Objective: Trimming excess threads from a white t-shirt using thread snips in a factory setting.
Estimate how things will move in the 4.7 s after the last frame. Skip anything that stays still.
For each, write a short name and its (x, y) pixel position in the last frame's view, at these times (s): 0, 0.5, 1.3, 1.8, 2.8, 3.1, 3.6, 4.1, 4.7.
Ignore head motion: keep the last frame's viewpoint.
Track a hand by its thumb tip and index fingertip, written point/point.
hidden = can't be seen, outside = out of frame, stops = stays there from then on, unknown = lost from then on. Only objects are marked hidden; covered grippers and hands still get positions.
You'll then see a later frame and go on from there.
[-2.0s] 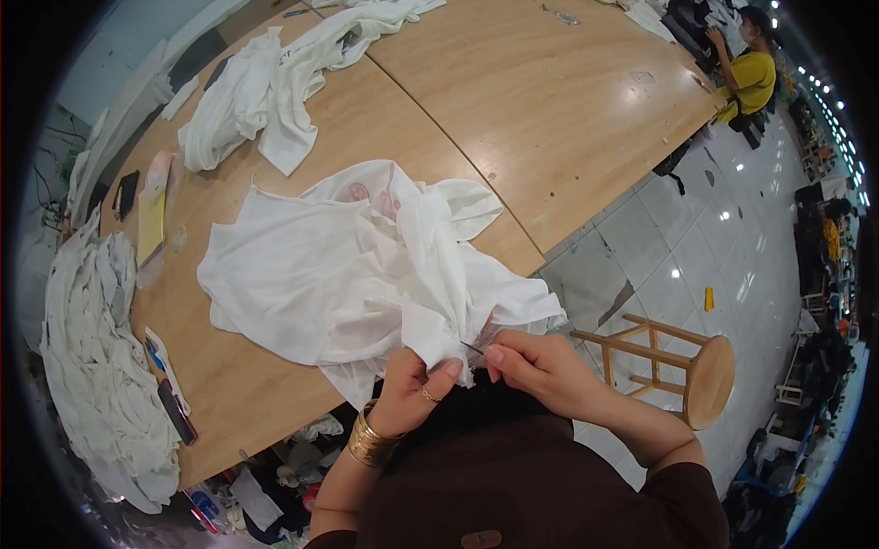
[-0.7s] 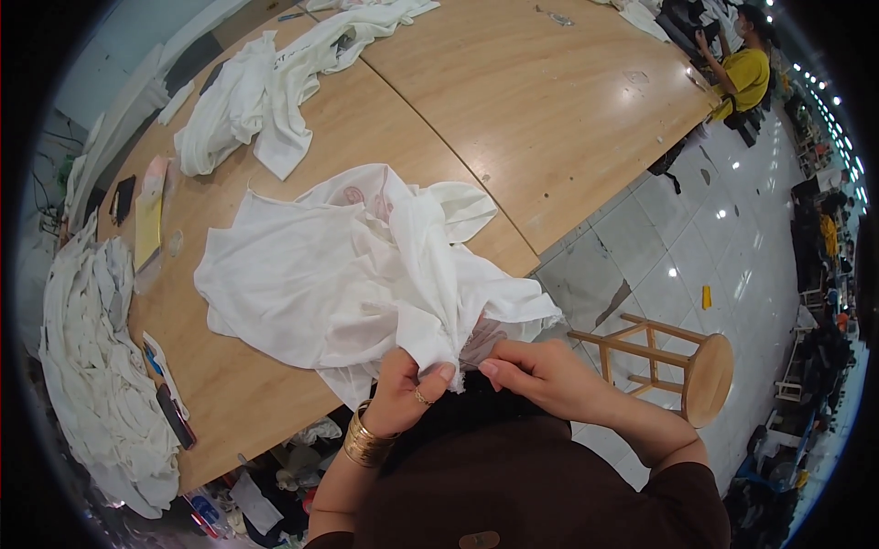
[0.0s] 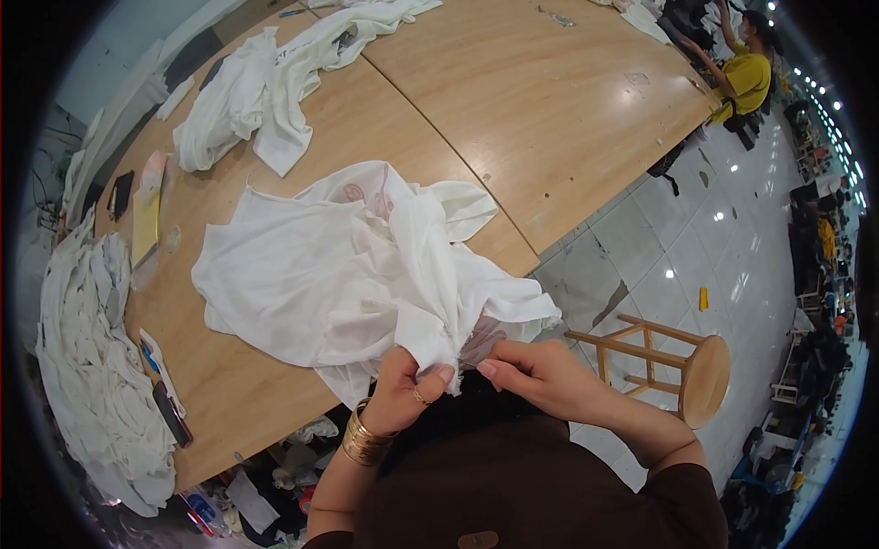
blue thread snips: (474, 365) (473, 367) (471, 366) (470, 367) (477, 365) (471, 366) (470, 366) (501, 329) (514, 316)
left hand: (447, 371)/(451, 356) (445, 372)/(452, 355) (442, 375)/(452, 356) (439, 374)/(449, 362) (442, 374)/(450, 350) (442, 376)/(449, 356) (441, 376)/(445, 330) (457, 384)/(468, 349) (446, 366)/(438, 321)
right hand: (485, 368)/(501, 378) (483, 369)/(502, 377) (483, 370)/(501, 375) (482, 369)/(499, 377) (486, 366)/(501, 379) (483, 368)/(499, 380) (481, 367)/(496, 381) (498, 334)/(504, 354) (481, 330)/(499, 333)

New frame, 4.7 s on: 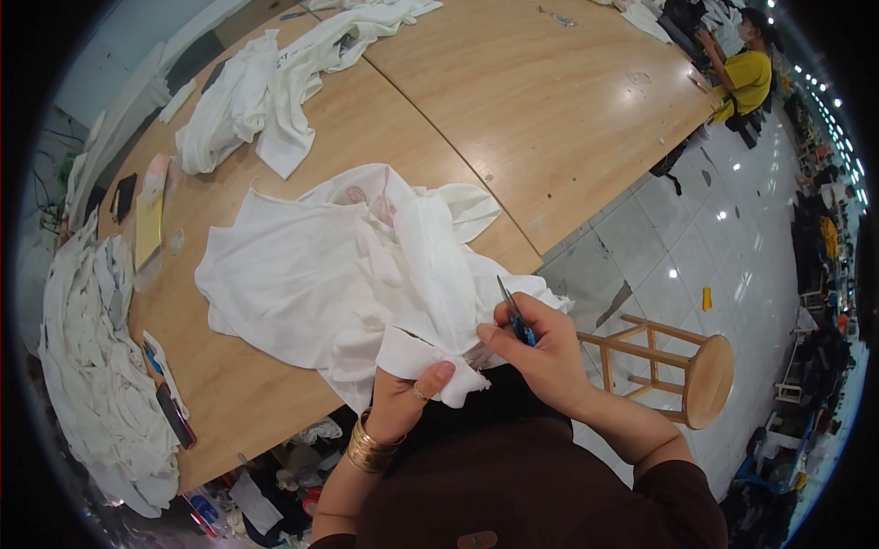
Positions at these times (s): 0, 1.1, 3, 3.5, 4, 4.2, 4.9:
blue thread snips: (516, 317) (479, 364) (467, 372) (464, 369) (497, 330) (501, 316) (475, 375)
left hand: (448, 367)/(440, 322) (449, 373)/(451, 346) (437, 379)/(448, 346) (438, 381)/(443, 334) (457, 363)/(447, 319) (450, 367)/(436, 331) (433, 371)/(439, 342)
right hand: (483, 331)/(502, 334) (493, 366)/(485, 369) (478, 379)/(492, 371) (474, 372)/(484, 371) (469, 335)/(490, 343) (473, 324)/(492, 334) (484, 383)/(491, 382)

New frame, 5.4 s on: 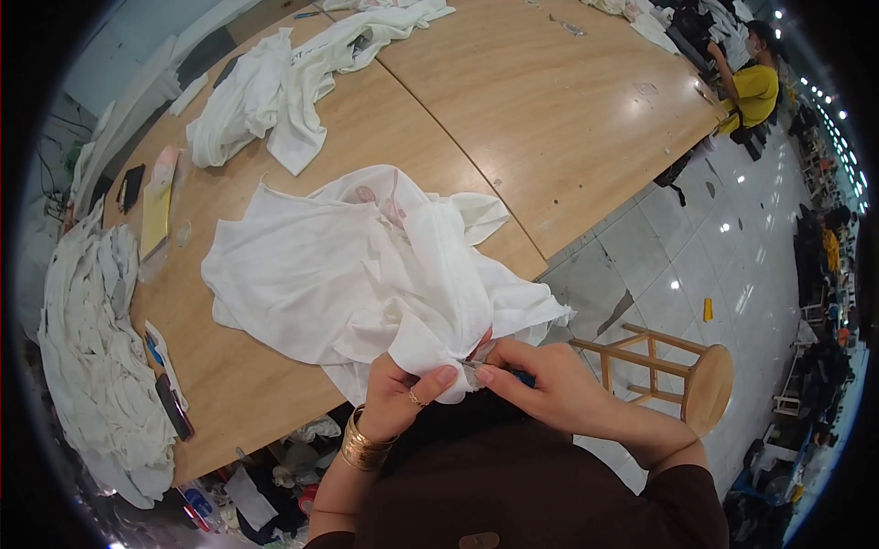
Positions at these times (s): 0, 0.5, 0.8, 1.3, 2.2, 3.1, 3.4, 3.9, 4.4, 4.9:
blue thread snips: (483, 366) (481, 365) (480, 364) (499, 370) (487, 369) (501, 370) stops

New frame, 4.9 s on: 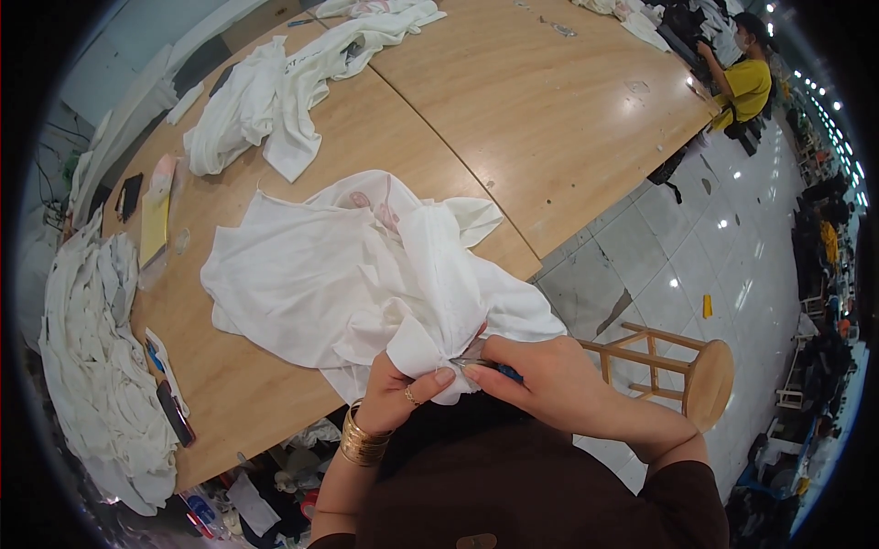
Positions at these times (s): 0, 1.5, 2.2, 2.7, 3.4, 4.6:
blue thread snips: (489, 365) (490, 366) (476, 356) (491, 364) (472, 359) (467, 359)
left hand: (448, 373)/(452, 341) (444, 371)/(453, 332) (451, 373)/(448, 349) (453, 374)/(456, 349) (454, 373)/(451, 350) (431, 372)/(431, 337)
right hand: (476, 376)/(497, 369) (479, 381)/(496, 367) (480, 363)/(489, 371) (483, 378)/(510, 368) (479, 368)/(490, 370) (463, 370)/(456, 342)

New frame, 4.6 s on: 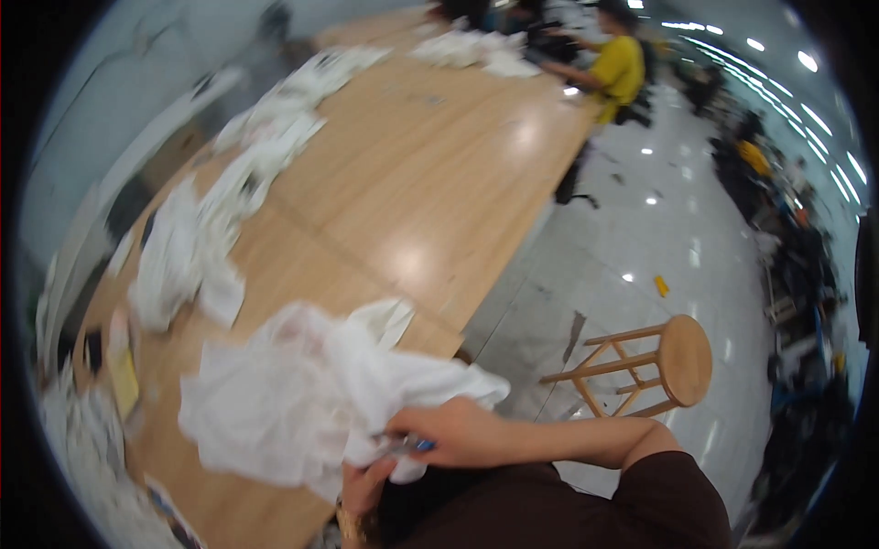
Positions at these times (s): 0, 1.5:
blue thread snips: (412, 443) (423, 415)
left hand: (391, 461)/(382, 433) (384, 436)/(374, 416)
right hand: (413, 453)/(397, 432) (419, 421)/(418, 405)

